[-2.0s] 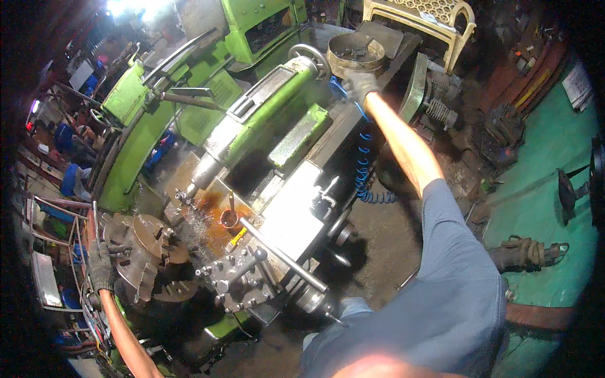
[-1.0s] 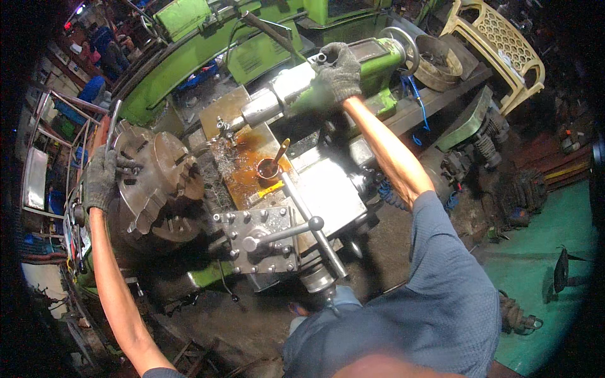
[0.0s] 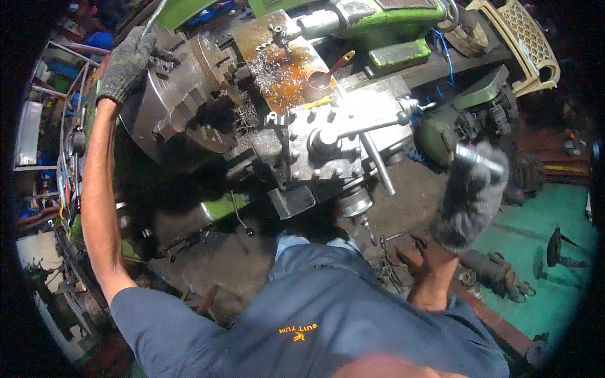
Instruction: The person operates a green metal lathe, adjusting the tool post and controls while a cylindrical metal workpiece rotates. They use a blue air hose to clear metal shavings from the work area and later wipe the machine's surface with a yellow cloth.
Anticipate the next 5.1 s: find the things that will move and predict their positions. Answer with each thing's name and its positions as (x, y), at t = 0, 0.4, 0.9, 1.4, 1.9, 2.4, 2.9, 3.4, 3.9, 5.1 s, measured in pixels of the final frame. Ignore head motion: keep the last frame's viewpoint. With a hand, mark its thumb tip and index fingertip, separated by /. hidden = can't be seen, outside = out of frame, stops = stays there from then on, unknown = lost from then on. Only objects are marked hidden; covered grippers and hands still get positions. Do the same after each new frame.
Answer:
T-handle chuck key: (140, 43) (146, 31) (148, 28) (147, 29) (147, 27) (158, 31) (156, 31) (154, 34) (154, 34) (161, 40)
small cylindrical metal workpiece: (477, 159) (411, 203) (403, 205) (392, 205) (373, 201) (361, 180) hidden hidden hidden hidden
left hand: (153, 41)/(151, 30) (149, 32)/(150, 28) (148, 31)/(150, 27) (145, 33)/(148, 28) (147, 34)/(150, 29) (159, 31)/(161, 22) (157, 38)/(158, 30) (156, 39)/(158, 28) (156, 38)/(157, 32) outside
right hand: (483, 170)/(489, 155) (427, 206)/(420, 201) (414, 209)/(408, 205) (381, 207)/(392, 194) (365, 202)/(374, 191) (359, 184)/(372, 157) (261, 49)/(260, 43) (247, 50)/(251, 51) (258, 59)/(256, 57) (244, 65)/(241, 58)

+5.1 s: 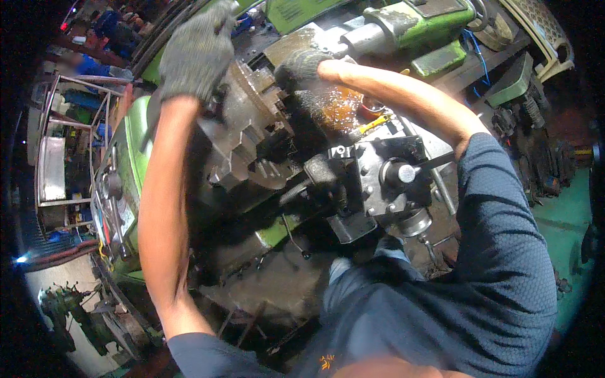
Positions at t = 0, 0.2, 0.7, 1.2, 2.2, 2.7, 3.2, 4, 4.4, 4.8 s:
T-handle chuck key: (194, 71) (165, 97) (230, 87) (178, 79) (177, 84) (205, 77) (182, 93) (203, 97) (176, 76) (178, 73)
left hand: (225, 20)/(221, 10) (221, 9)/(212, 6) (263, 26)/(252, 14) (227, 5)/(224, 8) (247, 12)/(244, 14) (217, 13)/(212, 17) (168, 53)/(171, 49) (235, 9)/(229, 12) (241, 4)/(237, 7) (238, 4)/(234, 7)
right hand: (288, 88)/(284, 81) (288, 87)/(285, 80) (290, 81)/(286, 75) (380, 62)/(371, 41) (291, 83)/(284, 73) (290, 88)/(285, 80) (288, 92)/(281, 85) (288, 91)/(285, 83) stops

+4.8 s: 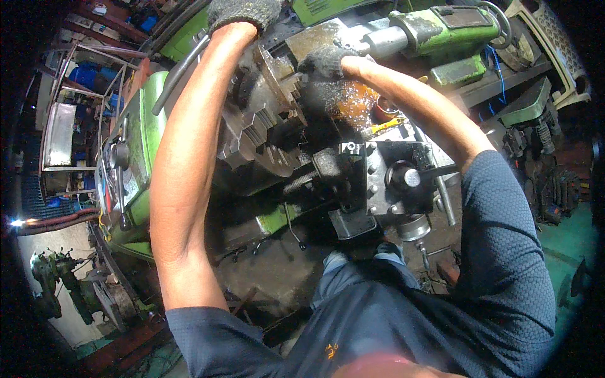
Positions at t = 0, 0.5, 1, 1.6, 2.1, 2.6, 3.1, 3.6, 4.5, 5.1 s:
T-handle chuck key: (197, 53) (194, 53) (194, 62) (196, 48) (198, 50) (206, 61) (230, 86) (238, 99) (248, 143) (197, 64)
long steel pipe: (440, 183) (440, 183) (440, 183) (440, 183) (440, 183) (445, 167) (419, 40) (364, 15) (298, 39) (339, 8)
round lathe chuck: (260, 119) (260, 119) (260, 119) (260, 119) (260, 119) (252, 126) (231, 127) (230, 127) (219, 117) (248, 110)
left hand: outside outside (245, 83)/(232, 78) (206, 58)/(195, 53) (216, 31)/(208, 31) (217, 58)/(206, 60) (242, 88)/(227, 84) (255, 98)/(237, 93) (263, 127)/(245, 124) (219, 62)/(205, 56)
right hand: (307, 80)/(304, 72) (306, 79)/(301, 72) (309, 79)/(303, 73) (504, 200)/(511, 181) (451, 187)/(455, 176) (440, 188)/(441, 189) (453, 60)/(455, 54) (415, 27)/(417, 16) outside (408, 15)/(415, 9)

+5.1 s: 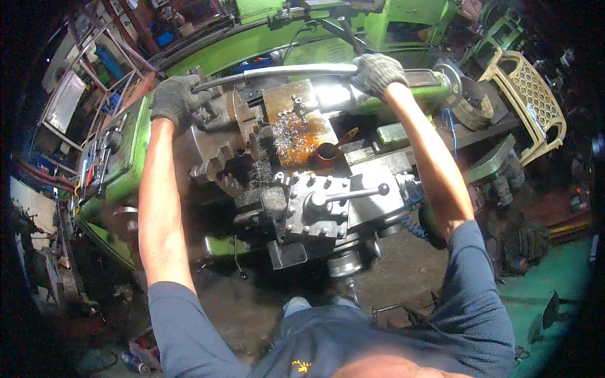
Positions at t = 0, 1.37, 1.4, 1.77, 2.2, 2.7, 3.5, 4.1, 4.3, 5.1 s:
T-handle chuck key: (194, 91) (217, 68) (216, 69) (216, 68) (223, 59) (231, 57) (234, 65) (220, 68) (222, 73) (213, 211)
long steel pipe: (293, 70) (310, 54) (304, 56) (315, 53) (339, 48) (358, 57) (365, 113) (493, 187) (498, 264) (409, 249)
left hand: (208, 94)/(200, 87) (229, 72)/(223, 66) (228, 73)/(221, 67) (220, 76)/(215, 70) (231, 71)/(231, 63) (242, 66)/(242, 52) (235, 76)/(235, 66) (222, 74)/(219, 68) (222, 77)/(218, 72) (216, 213)/(207, 216)
right hand: (349, 77)/(360, 72) (354, 60)/(374, 71) (350, 61)/(370, 72) (351, 63)/(365, 67) (377, 56)/(395, 63) (409, 78)/(426, 92) (413, 136)/(432, 136) (434, 215)/(447, 196) (446, 287)/(458, 275) (405, 266)/(400, 279)

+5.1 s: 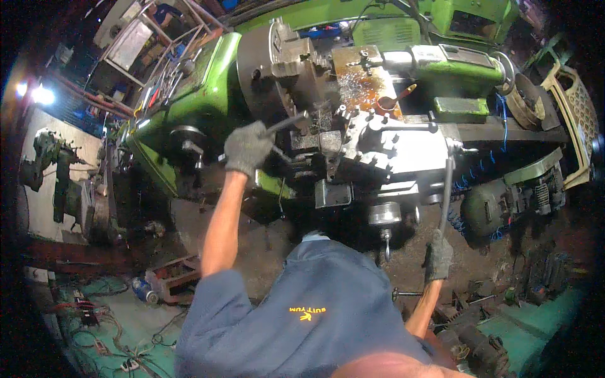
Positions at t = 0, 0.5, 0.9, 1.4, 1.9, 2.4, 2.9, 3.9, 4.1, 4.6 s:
T-handle chuck key: (269, 134) (255, 236) (230, 190) (231, 186) (216, 194) (225, 200) hidden hidden hidden hidden
long steel pipe: (446, 203) (431, 177) (431, 176) (438, 194) (426, 248) (281, 168) hidden hidden hidden hidden
left hand: (272, 135)/(263, 138) (261, 237)/(254, 239) (236, 192)/(231, 194) (232, 180)/(230, 180) (218, 202)/(212, 195) (232, 219)/(230, 218) (249, 294)/(248, 294) (255, 154)/(261, 160) (243, 145)/(249, 155) (307, 192)/(310, 189)
right hand: (438, 230)/(431, 244) (427, 196)/(429, 200) (429, 183)/(429, 196) (434, 196)/(438, 199) (399, 272)/(405, 276) (297, 181)/(309, 178) (269, 172)/(277, 167) (249, 178)/(254, 172) (250, 195)/(256, 176) (313, 219)/(314, 202)

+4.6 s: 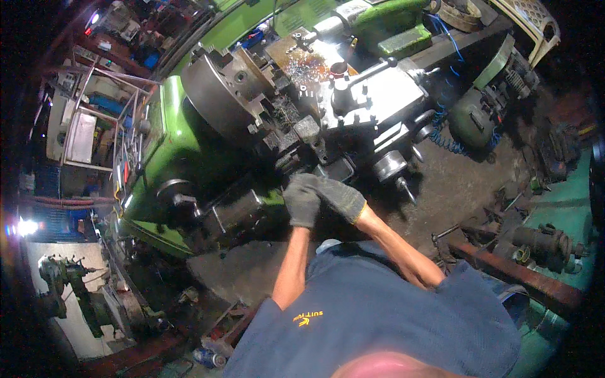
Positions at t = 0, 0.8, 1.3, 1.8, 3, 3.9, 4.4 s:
left hand: (310, 181)/(311, 177) (250, 230)/(254, 230) (244, 234)/(252, 232) (239, 229)/(251, 226) (242, 232)/(237, 221) (239, 218)/(243, 214) (181, 267)/(188, 246)
right hand: (329, 201)/(322, 186) (459, 301)/(460, 291) (445, 290)/(449, 279) (309, 226)/(296, 208) (259, 210)/(255, 204) (250, 212)/(243, 208) (251, 184)/(252, 176)

